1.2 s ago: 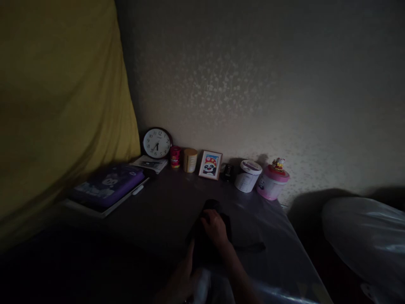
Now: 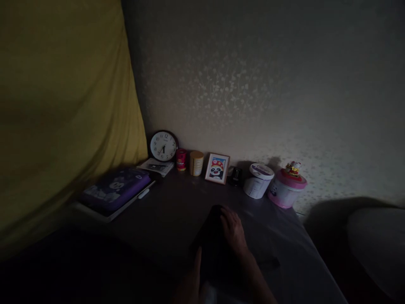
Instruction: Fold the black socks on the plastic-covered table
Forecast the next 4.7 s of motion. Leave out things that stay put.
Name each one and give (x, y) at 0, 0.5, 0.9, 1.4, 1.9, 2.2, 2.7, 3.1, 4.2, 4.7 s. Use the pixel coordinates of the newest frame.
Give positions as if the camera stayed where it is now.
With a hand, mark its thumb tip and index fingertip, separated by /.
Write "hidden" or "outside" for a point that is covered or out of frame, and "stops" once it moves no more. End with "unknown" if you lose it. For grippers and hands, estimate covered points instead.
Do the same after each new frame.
black folding umbrella: (215, 241) (216, 242) (217, 243) (215, 244) (214, 244) (211, 243) (214, 238) (212, 241) (263, 267) (230, 254)
left hand: (205, 283)/(200, 249) (205, 282)/(199, 248) (203, 279)/(199, 246) (205, 278)/(199, 245) (204, 277)/(198, 246) (204, 281)/(198, 247) (202, 278)/(193, 241) (201, 276)/(200, 245) (218, 294)/(219, 258) (210, 282)/(210, 256)
right hand: (221, 219)/(218, 212) (233, 219)/(230, 212) (241, 235)/(237, 234) (235, 237)/(233, 235) (224, 224)/(224, 219) (213, 223)/(214, 217) (203, 241)/(197, 233) (214, 240)/(207, 233) unknown

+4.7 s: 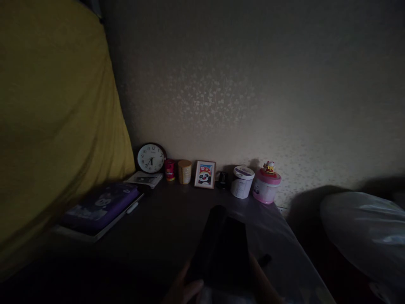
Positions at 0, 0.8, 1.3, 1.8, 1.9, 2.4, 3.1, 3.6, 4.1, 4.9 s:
black folding umbrella: (219, 249) (210, 247) (207, 247) (211, 241) (211, 239) (208, 245) (210, 245) (208, 245) (204, 248) (206, 242)
left hand: (201, 277)/(201, 255) (200, 281)/(192, 256) (202, 285)/(194, 254) unknown

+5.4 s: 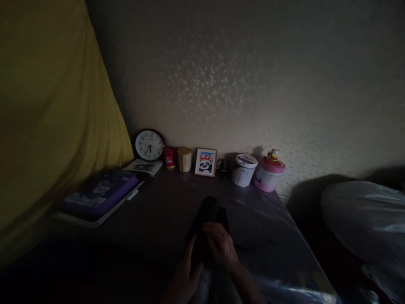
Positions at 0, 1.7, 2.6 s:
left hand: (199, 260)/(195, 236) (199, 257)/(193, 235) (199, 260)/(186, 234)
right hand: (208, 235)/(201, 230) (213, 227)/(214, 218) (190, 238)/(186, 235)

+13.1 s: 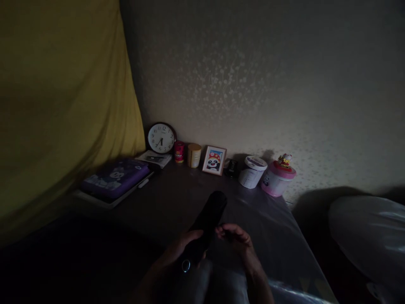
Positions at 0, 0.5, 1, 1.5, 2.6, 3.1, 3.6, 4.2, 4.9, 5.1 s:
black folding umbrella: (205, 226) (207, 226) (207, 228) (209, 229) (214, 227) (214, 225) (211, 223) (208, 225) (209, 228) (210, 228)
right hand: (226, 239)/(224, 229) (224, 224)/(219, 225) (212, 226)/(206, 229) (215, 223)/(212, 225) (217, 208)/(223, 209) (219, 207)/(228, 206) (221, 211)/(224, 205) (214, 219)/(212, 213) (235, 218)/(233, 216) (225, 218)/(222, 216)

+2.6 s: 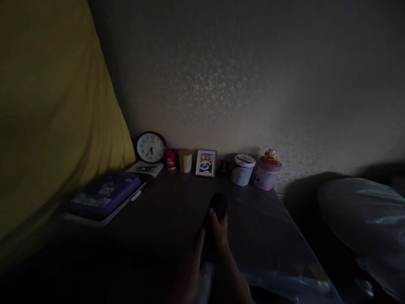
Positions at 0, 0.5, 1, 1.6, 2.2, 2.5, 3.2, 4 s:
black folding umbrella: (211, 228) (211, 226) (207, 225) (204, 227) (205, 230) (206, 229) (199, 231) (199, 228)
right hand: (212, 209)/(219, 209) (213, 207)/(223, 205) (216, 212)/(219, 205) (209, 220)/(207, 215) (229, 216)/(227, 214) (220, 218)/(217, 216) (202, 229)/(194, 227) (240, 228)/(235, 225)

